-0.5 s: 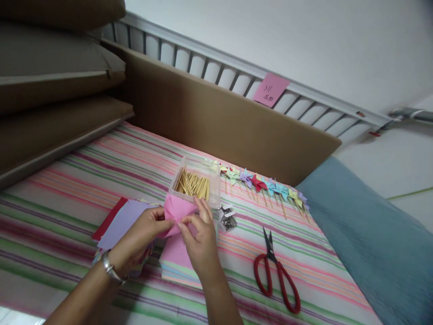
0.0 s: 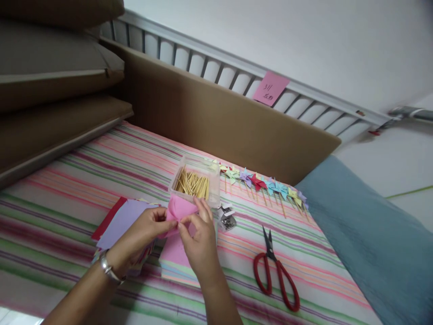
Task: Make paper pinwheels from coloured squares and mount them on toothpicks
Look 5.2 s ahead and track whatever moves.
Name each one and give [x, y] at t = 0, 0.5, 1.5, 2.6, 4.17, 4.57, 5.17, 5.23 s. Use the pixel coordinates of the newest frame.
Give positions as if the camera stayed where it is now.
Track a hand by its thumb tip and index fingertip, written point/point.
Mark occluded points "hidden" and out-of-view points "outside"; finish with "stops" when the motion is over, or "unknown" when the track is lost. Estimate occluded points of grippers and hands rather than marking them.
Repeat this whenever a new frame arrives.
pink paper pinwheel: [180, 212] [189, 234] [189, 219] [164, 209] [184, 225] [187, 225] [185, 221] [185, 221]
right hand: [182, 224]/[180, 227] [190, 236]/[188, 207] [193, 216]/[200, 197] [177, 227]/[170, 228] [188, 233]/[185, 209] [189, 231]/[184, 219] [188, 218]/[193, 203] [187, 217]/[192, 204]

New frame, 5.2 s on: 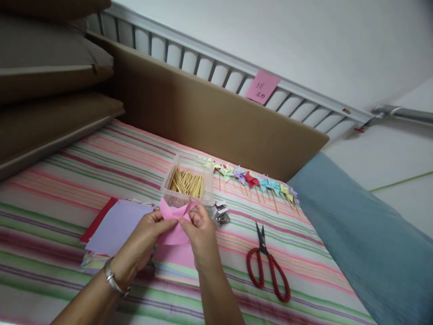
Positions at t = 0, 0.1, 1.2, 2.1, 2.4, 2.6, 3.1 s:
pink paper pinwheel: [177, 219] [177, 219] [159, 212] [167, 219] [168, 219] [168, 220] [170, 215]
left hand: [181, 219]/[184, 213] [180, 218]/[183, 213] [162, 210]/[162, 209] [174, 218]/[177, 213] [175, 218]/[178, 215] [176, 218]/[179, 216] [171, 211]/[173, 212]
right hand: [180, 216]/[186, 201] [180, 215]/[184, 203] [170, 223]/[165, 225] [177, 219]/[175, 223] [178, 220]/[176, 224] [179, 220]/[177, 221] [185, 213]/[185, 207]

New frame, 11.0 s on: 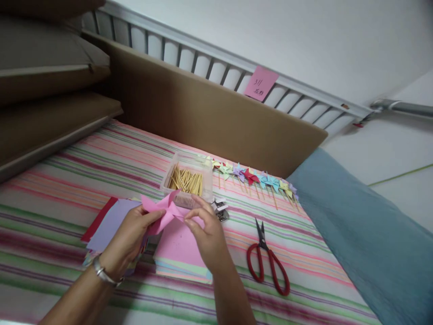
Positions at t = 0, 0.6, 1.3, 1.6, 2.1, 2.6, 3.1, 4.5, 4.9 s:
pink paper pinwheel: [167, 212] [169, 218] [168, 219] [170, 219] [170, 220] [173, 220] stops
left hand: [170, 211]/[168, 213] [178, 215]/[180, 213] [177, 216]/[179, 214] [177, 217]/[179, 214] [177, 219]/[179, 221] [181, 219]/[182, 215] stops
right hand: [189, 218]/[186, 220] [179, 220]/[175, 222] [179, 220]/[176, 223] [179, 221]/[176, 223] [180, 222]/[179, 225] [180, 222]/[181, 225] [181, 221]/[181, 223] [182, 218]/[182, 222] [182, 219]/[181, 212]

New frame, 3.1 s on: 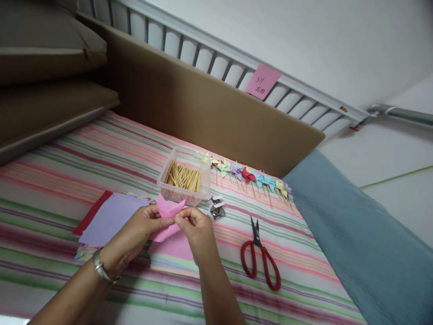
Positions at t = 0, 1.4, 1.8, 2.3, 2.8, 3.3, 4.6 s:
pink paper pinwheel: [170, 218] [171, 215] [171, 216] [168, 216] [159, 218] [146, 221] [177, 222]
left hand: [178, 218]/[181, 211] [180, 217]/[181, 210] [177, 216]/[179, 210] [175, 216]/[175, 219] unknown
right hand: [177, 218]/[177, 220] [178, 214]/[179, 218] [179, 215]/[178, 208] [175, 216]/[192, 189] [193, 185]/[191, 177] [173, 166]/[175, 165] [181, 215]/[179, 216]

